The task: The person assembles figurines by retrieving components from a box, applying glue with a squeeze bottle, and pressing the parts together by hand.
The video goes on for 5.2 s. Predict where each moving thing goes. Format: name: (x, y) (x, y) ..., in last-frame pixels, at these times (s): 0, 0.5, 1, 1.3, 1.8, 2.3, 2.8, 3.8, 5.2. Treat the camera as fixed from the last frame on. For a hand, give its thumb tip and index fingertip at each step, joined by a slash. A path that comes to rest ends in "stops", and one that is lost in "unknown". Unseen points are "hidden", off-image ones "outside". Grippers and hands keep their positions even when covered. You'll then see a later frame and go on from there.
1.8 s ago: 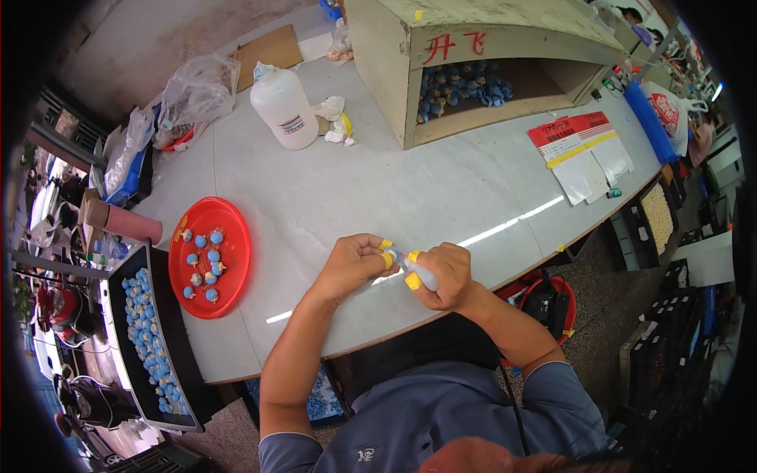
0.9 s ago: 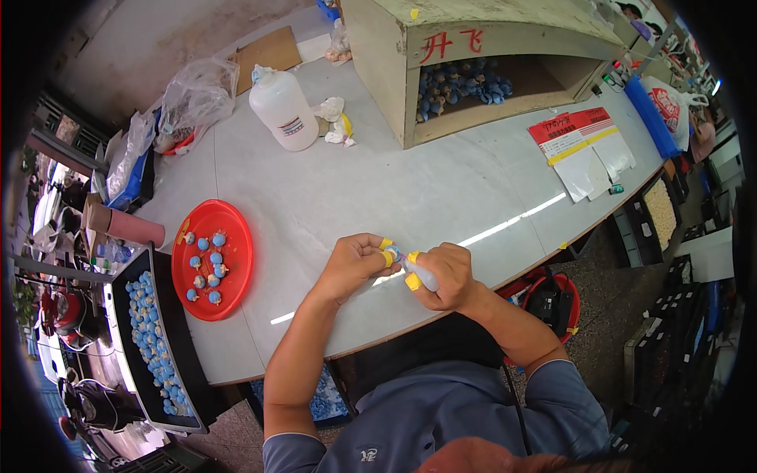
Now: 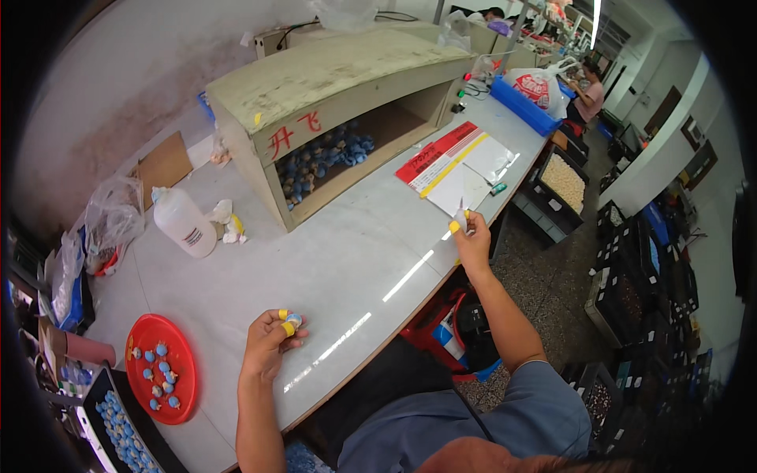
small translucent glue squeeze bottle: (461, 219) (501, 197) (483, 197) stops
blue and white figurine head: (295, 320) (297, 313) (297, 313) (297, 310) (263, 300) (258, 299) (262, 302) (283, 297) (290, 298)
small blue figurine hair piece: hidden hidden hidden hidden (285, 275) (271, 295) (270, 298) (288, 291) (292, 294)
left hand: (296, 320)/(295, 314) (294, 313)/(294, 307) (295, 312)/(294, 306) (295, 309)/(294, 303) (264, 301)/(263, 296) (254, 301)/(257, 295) (260, 305)/(263, 298) (275, 299)/(279, 291) (286, 300)/(288, 293)
right hand: (452, 226)/(462, 216) (496, 203)/(508, 197) (384, 168)/(379, 155) (378, 159)/(372, 146) (293, 277)/(287, 263) (279, 301)/(274, 287) (279, 303)/(273, 288) (295, 294)/(284, 283) (302, 292)/(291, 286)

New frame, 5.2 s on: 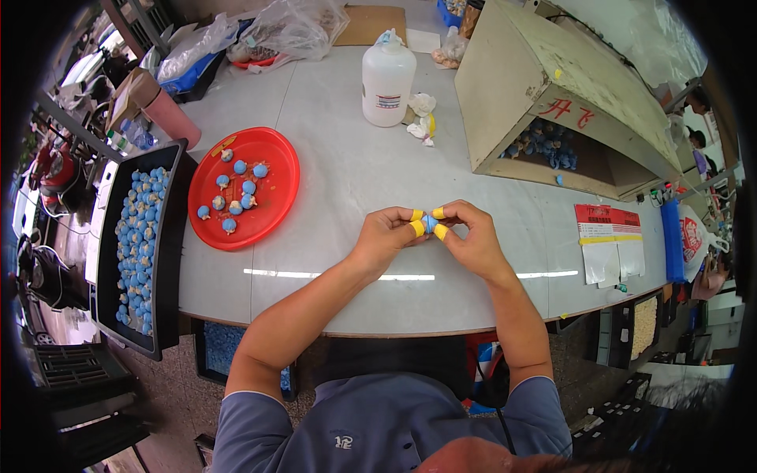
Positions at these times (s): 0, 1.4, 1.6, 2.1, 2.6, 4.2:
left hand: (421, 223)/(425, 217) (407, 211)/(408, 220) (410, 214)/(411, 221) (415, 219)/(416, 224) (415, 218)/(417, 223) (413, 227)/(414, 221)
right hand: (442, 229)/(439, 216) (416, 211)/(420, 222) (420, 214)/(423, 223) (425, 217)/(428, 228) (427, 216)/(430, 229) (430, 231)/(426, 224)

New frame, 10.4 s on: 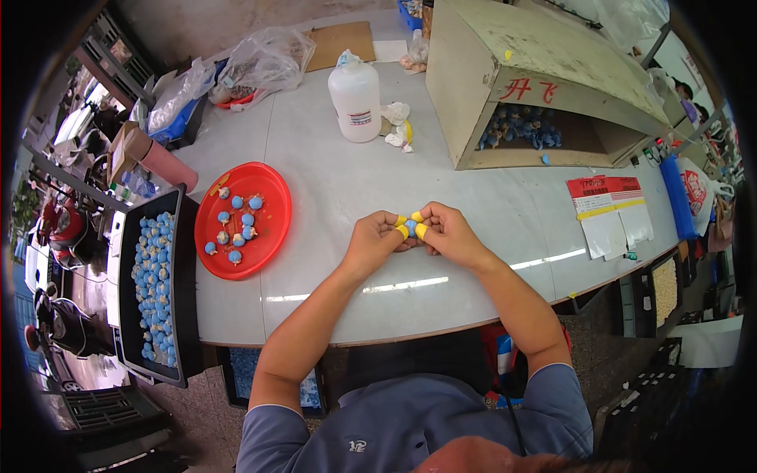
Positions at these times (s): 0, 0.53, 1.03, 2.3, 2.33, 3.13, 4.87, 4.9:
small translucent glue squeeze bottle: (615, 252) (615, 252) (615, 252) (615, 252) (615, 252) (615, 252) (462, 258) (463, 261)
blue and white figurine head: (409, 228) (410, 229) (408, 226) (271, 202) stops
small blue figurine hair piece: (410, 226) (412, 227) (410, 224) (271, 202) stops
blue and white figurine head: hidden hidden hidden hidden hidden (502, 149) (419, 254) (420, 255)
left hand: (402, 227)/(408, 222) (406, 230)/(408, 226) (403, 228)/(407, 222) (283, 191)/(308, 175) (288, 191)/(313, 176) (384, 209)/(396, 209) (422, 257)/(424, 244) (422, 257)/(424, 245)
right hand: (420, 230)/(413, 221) (420, 232)/(417, 225) (418, 229)/(415, 224) (447, 186)/(443, 179) (455, 182)/(451, 175) (496, 156)/(506, 149) (456, 264)/(459, 239) (450, 267)/(452, 243)

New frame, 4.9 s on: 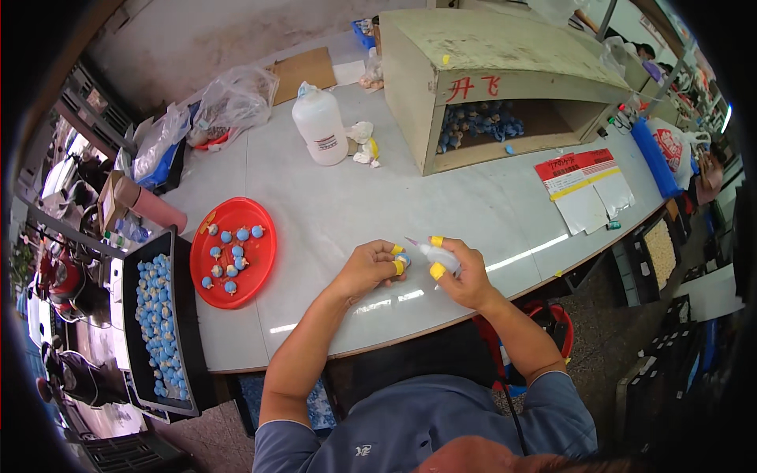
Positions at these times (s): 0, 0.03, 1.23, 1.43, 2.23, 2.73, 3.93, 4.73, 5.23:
small translucent glue squeeze bottle: (440, 257) (441, 259) (435, 281) (434, 284) (434, 287) (435, 287) (594, 234) (597, 224) (597, 224)
blue and white figurine head: (402, 260) (403, 261) (409, 271) (408, 270) (407, 270) (407, 270) (388, 255) (392, 249) (381, 241)
left hand: (405, 263)/(406, 251) (405, 263)/(406, 251) (409, 277)/(414, 267) (408, 273)/(410, 265) (408, 271)/(409, 263) (409, 272)/(410, 264) (394, 257)/(393, 249) (395, 249)/(394, 243) (383, 241)/(381, 237)
right hand: (437, 264)/(436, 240) (432, 268)/(430, 245) (427, 284)/(432, 269) (425, 286)/(431, 272) (424, 287)/(433, 274) (425, 288)/(432, 273) (588, 235)/(599, 233) (569, 211)/(575, 204) (507, 162)/(501, 146)

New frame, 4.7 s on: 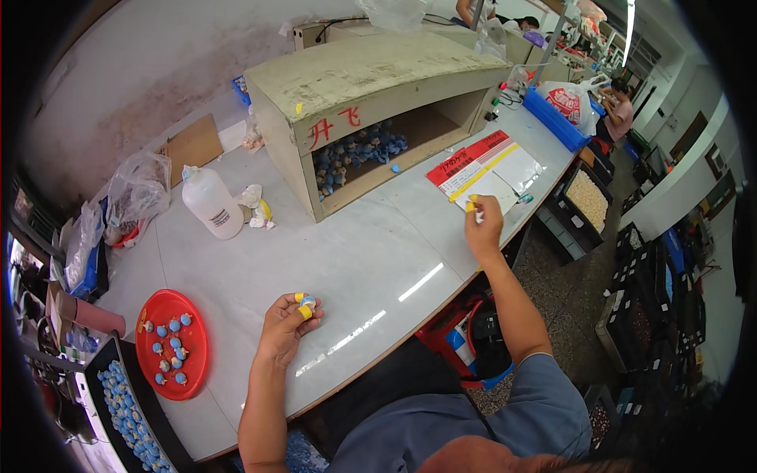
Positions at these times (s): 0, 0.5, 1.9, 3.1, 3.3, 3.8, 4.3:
blue and white figurine head: (309, 304) (296, 299) (295, 288) (304, 289) stops
small blue figurine hair piece: (395, 168) (386, 178) (291, 289) (300, 290) stops
left hand: (310, 304)/(309, 298) (298, 299)/(296, 295) (292, 290)/(293, 285) (300, 293)/(300, 284) (301, 294)/(302, 286) stops
right hand: (471, 206)/(475, 198) (397, 182)/(387, 168) (304, 292)/(296, 279) (319, 288)/(307, 279) (320, 288)/(306, 280) (324, 290)/(309, 282) (322, 285)/(313, 280)

